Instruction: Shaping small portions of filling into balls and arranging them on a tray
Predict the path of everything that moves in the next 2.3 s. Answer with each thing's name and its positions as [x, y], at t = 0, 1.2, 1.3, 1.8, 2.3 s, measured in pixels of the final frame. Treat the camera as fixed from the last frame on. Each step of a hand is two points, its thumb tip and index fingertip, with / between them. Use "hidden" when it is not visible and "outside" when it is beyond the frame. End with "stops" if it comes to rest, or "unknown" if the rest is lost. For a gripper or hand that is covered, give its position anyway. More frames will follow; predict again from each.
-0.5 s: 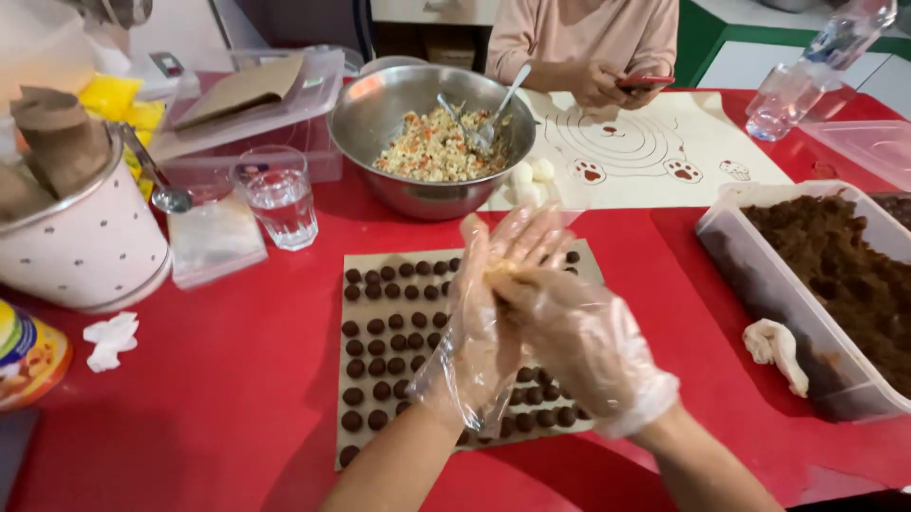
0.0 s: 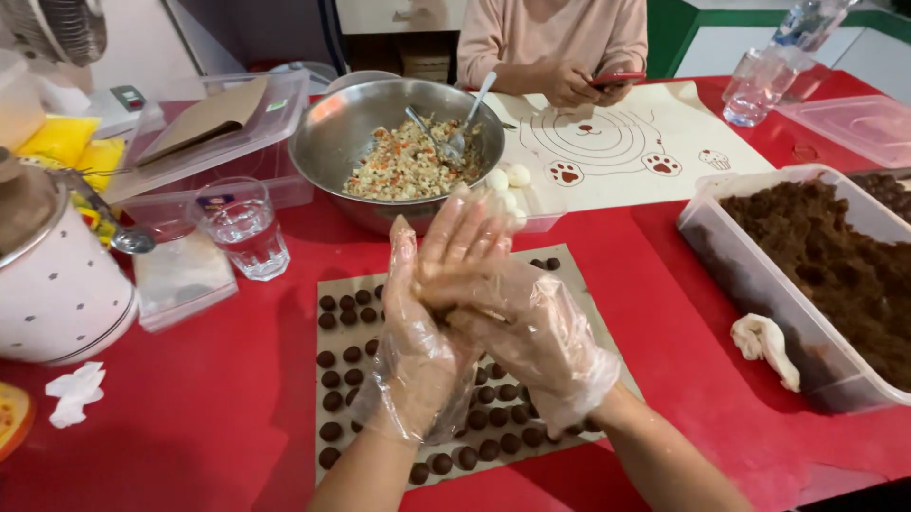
small brown filling ball: [440, 314] hidden hidden hidden [419, 301]
left hand: [395, 229]/[463, 199] [357, 229]/[431, 184] [354, 224]/[428, 184] [358, 234]/[430, 192] [348, 232]/[421, 188]
right hand: [450, 315]/[429, 293] [407, 392]/[388, 285] [418, 378]/[406, 271] [411, 397]/[394, 284] [440, 343]/[407, 275]

